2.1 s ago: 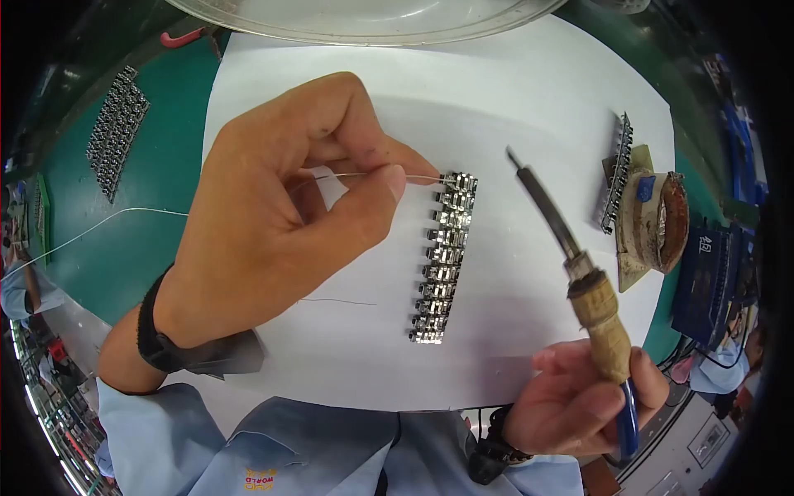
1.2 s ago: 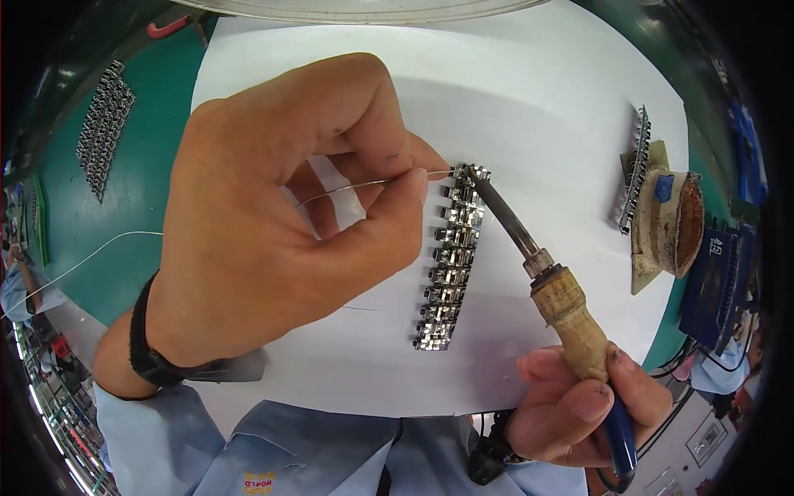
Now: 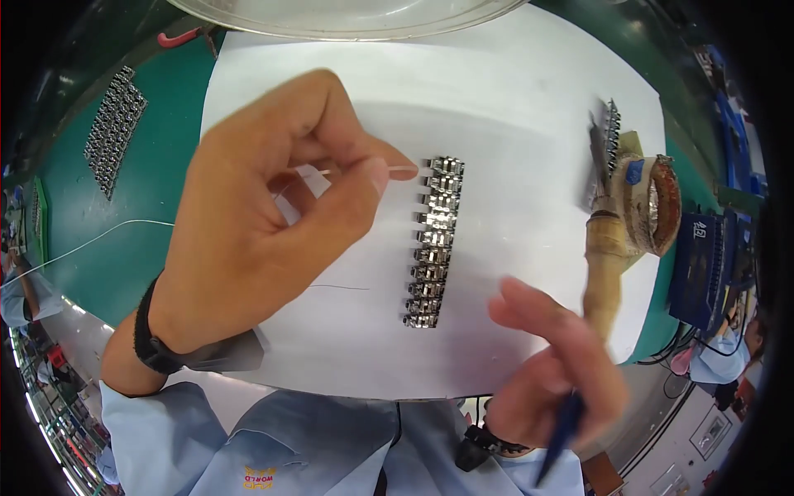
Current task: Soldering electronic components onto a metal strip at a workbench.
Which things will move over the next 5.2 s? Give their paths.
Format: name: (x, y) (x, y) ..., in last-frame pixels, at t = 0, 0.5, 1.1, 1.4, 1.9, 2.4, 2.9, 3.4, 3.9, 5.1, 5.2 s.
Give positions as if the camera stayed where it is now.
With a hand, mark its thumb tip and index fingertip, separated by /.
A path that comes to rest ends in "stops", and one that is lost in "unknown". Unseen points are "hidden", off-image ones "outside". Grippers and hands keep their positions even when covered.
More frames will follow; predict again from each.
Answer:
soldering iron with wooden and blue handle: (604, 267) (553, 271) (529, 296) (516, 285) (506, 278) (515, 289) (510, 287) (511, 280) (514, 277) (498, 290) (497, 290)
thin solder wire: (329, 171) (301, 129) (362, 144) (363, 161) (363, 165) (369, 167) (364, 170) (373, 171) (374, 171) (368, 167) (367, 168)
metal component strip: (435, 243) (435, 243) (398, 224) (416, 207) stops
left hand: (377, 170)/(343, 183) (341, 144)/(330, 151) (395, 155)/(391, 156) (392, 156)/(387, 162) (397, 159)/(388, 169) (397, 165)/(389, 171) (392, 168)/(385, 174) (393, 166)/(384, 176) (386, 168)/(382, 175) (387, 172)/(392, 173) (387, 172)/(392, 173)
right hand: (558, 386)/(603, 333) (430, 344)/(450, 299) (535, 386)/(575, 345) (521, 366)/(566, 333) (508, 356)/(553, 325) (519, 383)/(565, 346) (513, 378)/(560, 336) (524, 367)/(569, 325) (544, 364)/(576, 316) (497, 380)/(542, 344) (496, 380)/(543, 344)

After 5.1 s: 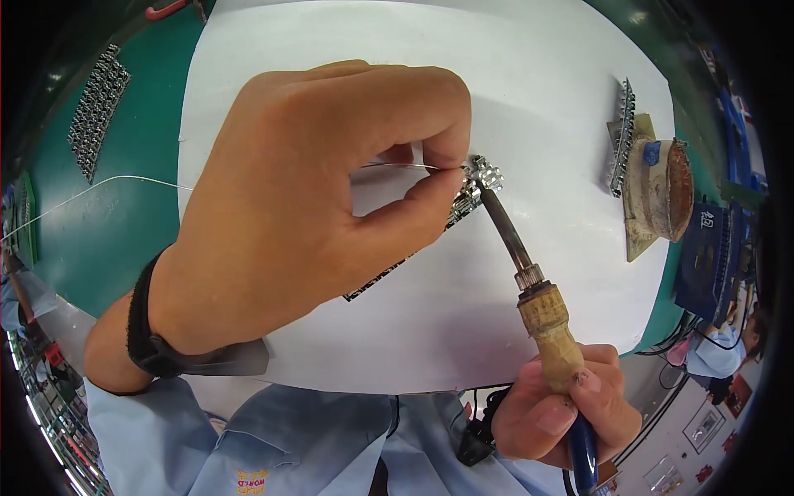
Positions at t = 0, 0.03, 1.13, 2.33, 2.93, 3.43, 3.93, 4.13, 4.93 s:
soldering iron with wooden and blue handle: (543, 311) (542, 311) (551, 318) (584, 330) (551, 304) (550, 301) (561, 329) (547, 337) (527, 329)
thin solder wire: (397, 164) (395, 164) (397, 169) (410, 145) (409, 173) (402, 161) (381, 172) (373, 183) (382, 188)
left hand: (419, 171)/(427, 172) (418, 171)/(427, 171) (416, 168)/(427, 174) (421, 165)/(420, 168) (429, 184)/(415, 189) (425, 174)/(414, 179) (407, 179)/(397, 176) (409, 188)/(409, 189) (423, 190)/(430, 197)
right hand: (542, 412)/(591, 369) (541, 412)/(592, 369) (564, 414)/(605, 379) (594, 427)/(626, 380) (574, 399)/(612, 352) (578, 399)/(613, 354) (573, 433)/(608, 389) (553, 438)/(592, 396) (531, 426)/(579, 390)

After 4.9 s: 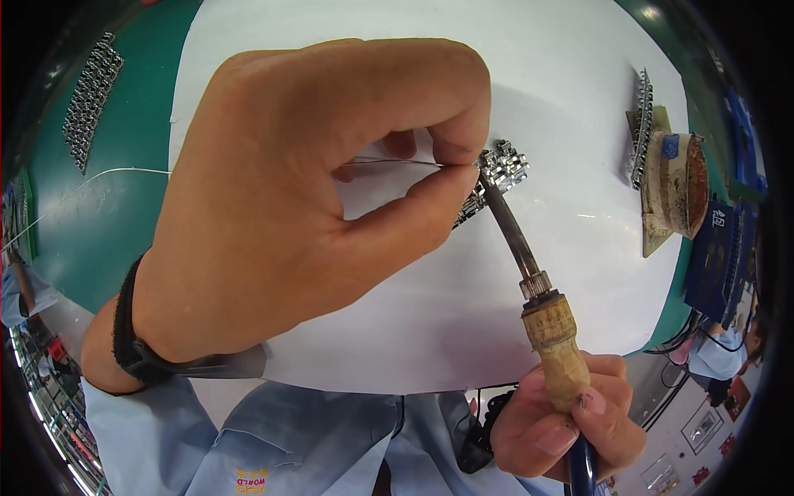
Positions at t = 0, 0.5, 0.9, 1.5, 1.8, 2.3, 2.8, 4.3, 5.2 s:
soldering iron with wooden and blue handle: (548, 322) (545, 328) (553, 340) (548, 329) (551, 329) (575, 355) (545, 365) (506, 363) (529, 354)
thin solder wire: (395, 160) (399, 162) (389, 172) (399, 173) (398, 169) (350, 131) (344, 147) (351, 195) (348, 202)
left hand: (440, 164)/(450, 170) (445, 168)/(458, 171) (437, 175)/(444, 181) (444, 172)/(456, 179) (451, 176)/(453, 186) (365, 115)/(367, 112) (393, 155)/(385, 138) (382, 218)/(388, 214) (380, 234)/(385, 233)
right hand: (549, 428)/(602, 390) (537, 442)/(595, 397) (545, 452)/(600, 411) (552, 434)/(600, 395) (557, 445)/(600, 401) (561, 465)/(607, 426) (527, 476)/(581, 427) (488, 440)/(522, 420) (540, 455)/(580, 414)

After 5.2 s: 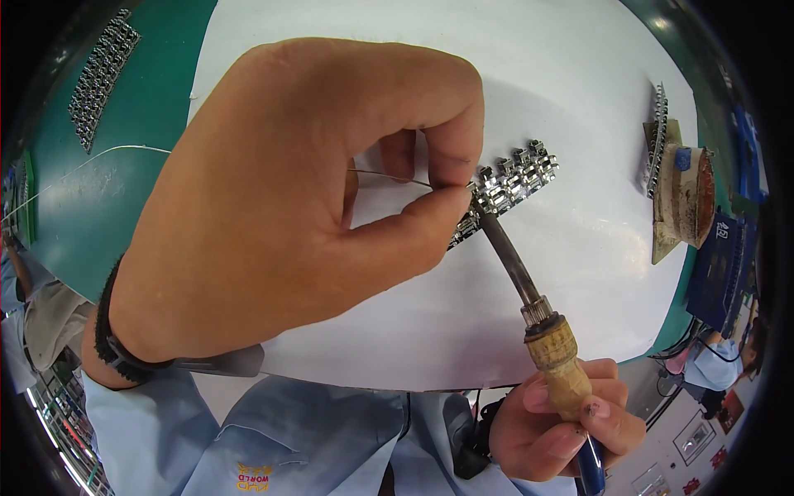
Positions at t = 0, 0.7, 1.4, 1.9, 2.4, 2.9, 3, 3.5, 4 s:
soldering iron with wooden and blue handle: (552, 345) (584, 334) (550, 345) (579, 358) (641, 301) (587, 256) (623, 278) (658, 278) (634, 317)
thin solder wire: (391, 176) (343, 144) (410, 181) (340, 71) (317, 190) (416, 178) (437, 250) (363, 132) (317, 70)
metal component strip: (471, 217) (471, 217) (471, 217) (471, 217) (471, 217) (506, 164) stops
left hand: (419, 214)/(431, 210) (414, 176)/(402, 165) (447, 180)/(437, 182) (427, 80)/(387, 87) (384, 210)/(357, 218) (428, 211)/(418, 215) (439, 264)/(424, 270) (410, 199)/(384, 184) (390, 86)/(354, 89)
right hand: (564, 445)/(601, 403) (576, 449)/(610, 407) (562, 443)/(596, 403) (572, 462)/(606, 419) (519, 395)/(554, 368) (445, 284)/(505, 268) (460, 304)/(521, 293) (553, 330)/(595, 292) (628, 440)/(673, 373)

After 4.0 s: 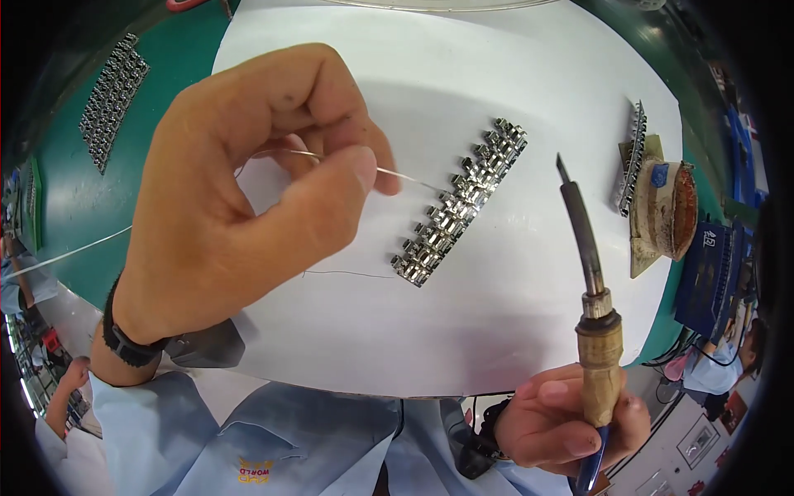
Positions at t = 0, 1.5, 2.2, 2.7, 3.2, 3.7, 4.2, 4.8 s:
soldering iron with wooden and blue handle: (599, 340) (533, 325) (546, 329) (556, 322) (617, 308) (579, 288) (575, 286) (596, 303)
thin solder wire: (298, 153) (328, 185) (330, 199) (338, 203) (336, 209) (333, 212) (344, 215) (309, 210)
left hand: (357, 164)/(329, 165) (372, 172)/(360, 170) (359, 187)/(344, 190) (373, 193)/(352, 206) (371, 198)/(346, 206) (380, 193)/(354, 204) (390, 208)/(367, 222) (345, 203)/(335, 206)
right hand: (594, 452)/(639, 391) (564, 419)/(598, 366) (593, 423)/(607, 373) (611, 371)/(602, 327) (673, 355)/(653, 310) (656, 339)/(632, 294) (655, 340)/(631, 292) (664, 361)/(654, 307)

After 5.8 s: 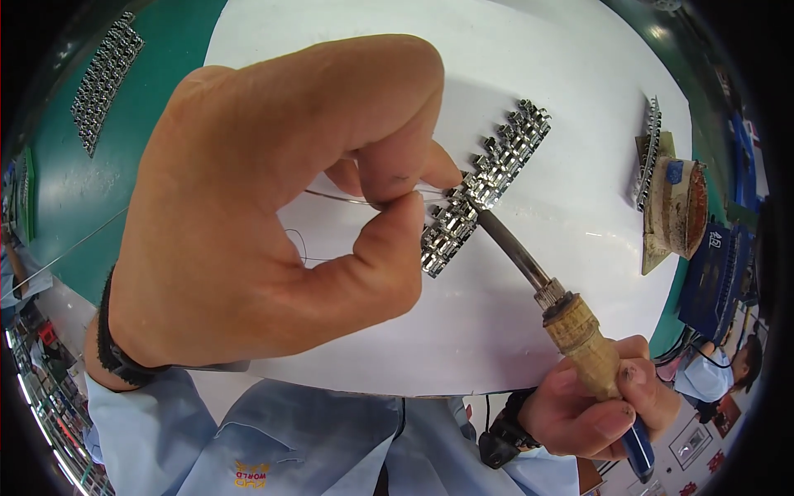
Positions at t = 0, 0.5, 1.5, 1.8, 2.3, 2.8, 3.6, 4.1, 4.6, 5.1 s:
soldering iron with wooden and blue handle: (572, 324) (566, 321) (581, 326) (578, 319) (582, 321) (579, 343) (567, 330) (580, 343) (568, 337) (571, 336)
thin solder wire: (345, 200) (363, 202) (390, 224) (398, 221) (393, 219) (389, 231) (378, 266) (378, 220) (383, 211) (387, 217)
left hand: (399, 177)/(376, 192) (403, 175)/(393, 192) (451, 219)/(451, 242) (431, 206)/(423, 221) (409, 219)/(402, 238) (443, 239)/(443, 264) (399, 230)/(392, 251) (406, 215)/(392, 231) (407, 223)/(407, 229) (397, 224)/(397, 227)
right hand: (631, 352)/(583, 358) (625, 368)/(574, 370) (616, 408)/(635, 360) (642, 393)/(640, 351) (642, 402)/(635, 360) (620, 421)/(620, 379) (621, 414)/(630, 362) (625, 397)/(629, 356) (605, 373)/(625, 366) (581, 376)/(620, 377)

